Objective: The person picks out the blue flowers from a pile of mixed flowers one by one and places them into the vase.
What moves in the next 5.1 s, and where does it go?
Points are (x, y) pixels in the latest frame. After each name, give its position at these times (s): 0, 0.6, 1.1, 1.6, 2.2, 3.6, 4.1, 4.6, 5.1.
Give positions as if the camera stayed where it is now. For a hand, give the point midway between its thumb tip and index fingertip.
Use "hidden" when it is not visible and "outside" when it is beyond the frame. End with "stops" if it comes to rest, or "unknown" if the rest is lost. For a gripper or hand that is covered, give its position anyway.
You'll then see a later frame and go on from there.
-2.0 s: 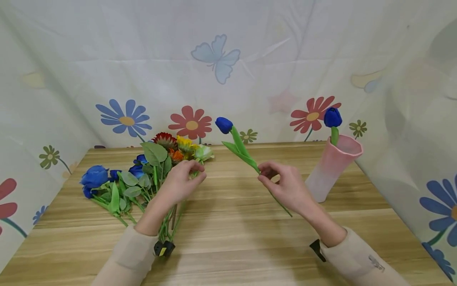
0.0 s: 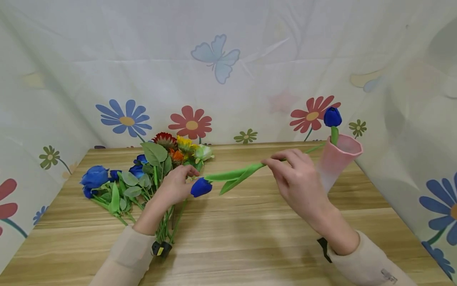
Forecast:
blue tulip with green leaves: (239, 174) (254, 151) (272, 125) (289, 111) (308, 104) (324, 113) (329, 121) (328, 123) (330, 125)
right hand: (268, 163) (285, 149) (301, 132) (313, 126) (324, 123) (329, 132) stops

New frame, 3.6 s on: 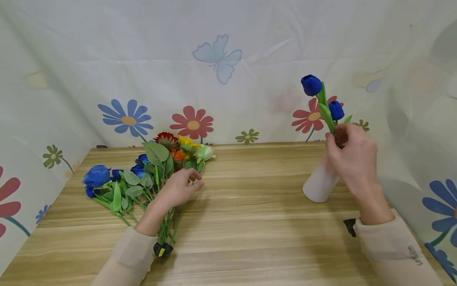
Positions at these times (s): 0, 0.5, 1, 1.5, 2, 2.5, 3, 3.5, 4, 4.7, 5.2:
blue tulip with green leaves: (326, 114) (331, 121) (330, 123) (332, 125) (333, 122) (335, 125) (337, 124) (337, 122) (342, 121) (339, 123) (340, 127)
right hand: (331, 133) (334, 132) (334, 131) (334, 132) (331, 130) (334, 127) (337, 131) (339, 130) (344, 128) (339, 132) (340, 125)

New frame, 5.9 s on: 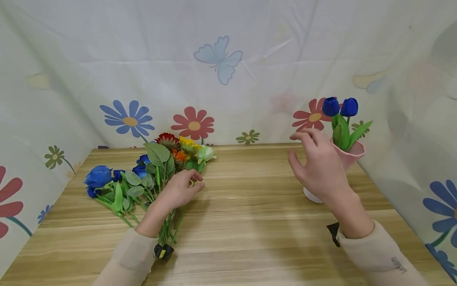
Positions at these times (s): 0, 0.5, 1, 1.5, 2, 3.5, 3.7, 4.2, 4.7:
blue rose with leafy stem: (147, 185) (147, 185) (147, 185) (147, 185) (147, 185) (147, 185) (151, 181) (150, 175) (145, 171)
left hand: (208, 181) (206, 178) (206, 180) (202, 178) (185, 172) (157, 195) (157, 195) (154, 192) (150, 188)
right hand: (293, 145) (277, 164) (277, 174) (280, 174) (281, 177) stops

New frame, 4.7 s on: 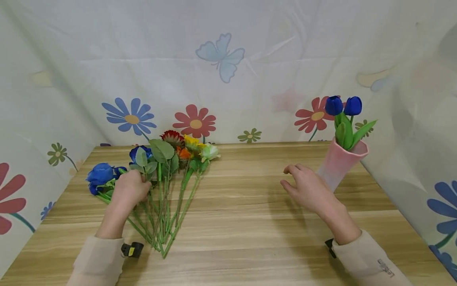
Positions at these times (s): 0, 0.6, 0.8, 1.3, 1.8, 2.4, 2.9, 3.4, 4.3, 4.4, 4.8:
blue rose with leafy stem: (146, 169) (154, 160) (156, 157) (159, 154) (160, 154) (157, 151) (158, 150) (160, 154) (162, 157) (163, 158) (165, 160)
left hand: (151, 186) (157, 174) (159, 170) (162, 163) (162, 163) (157, 159) (155, 157) (156, 157) (162, 165) (164, 168) (168, 173)

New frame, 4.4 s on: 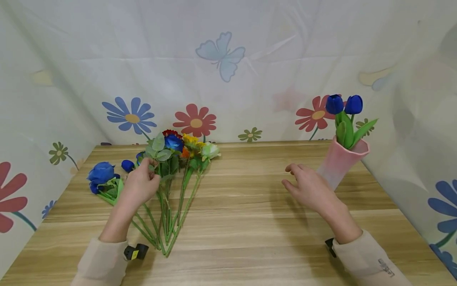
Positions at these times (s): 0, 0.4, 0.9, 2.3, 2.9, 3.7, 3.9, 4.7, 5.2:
blue rose with leafy stem: (163, 157) (166, 159) (164, 155) (178, 148) (204, 154) (220, 158) (225, 159) (232, 161) (234, 161)
left hand: (164, 167) (168, 172) (166, 163) (187, 158) (212, 163) (229, 166) (232, 167) (239, 169) (241, 169)
right hand: (286, 176) (286, 176) (286, 176) (283, 178) (274, 184) (248, 193) (243, 191) (239, 187) (240, 187)

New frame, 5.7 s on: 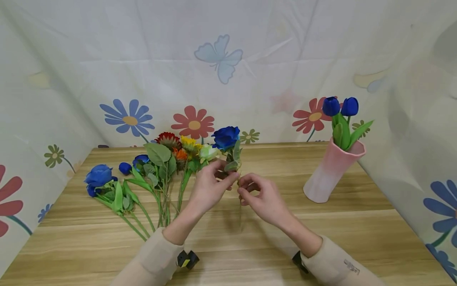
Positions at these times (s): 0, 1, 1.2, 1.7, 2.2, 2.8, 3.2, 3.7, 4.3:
blue rose with leafy stem: (234, 164) (255, 158) (261, 158) (270, 152) (274, 150) (265, 167) (271, 161) (278, 152) (306, 129)
left hand: (241, 171) (215, 167) (210, 170) (206, 174) (206, 175) stops
right hand: (241, 187) (261, 176) (268, 174) (279, 168) (289, 159) (289, 158) (296, 153) (306, 146) (323, 134)

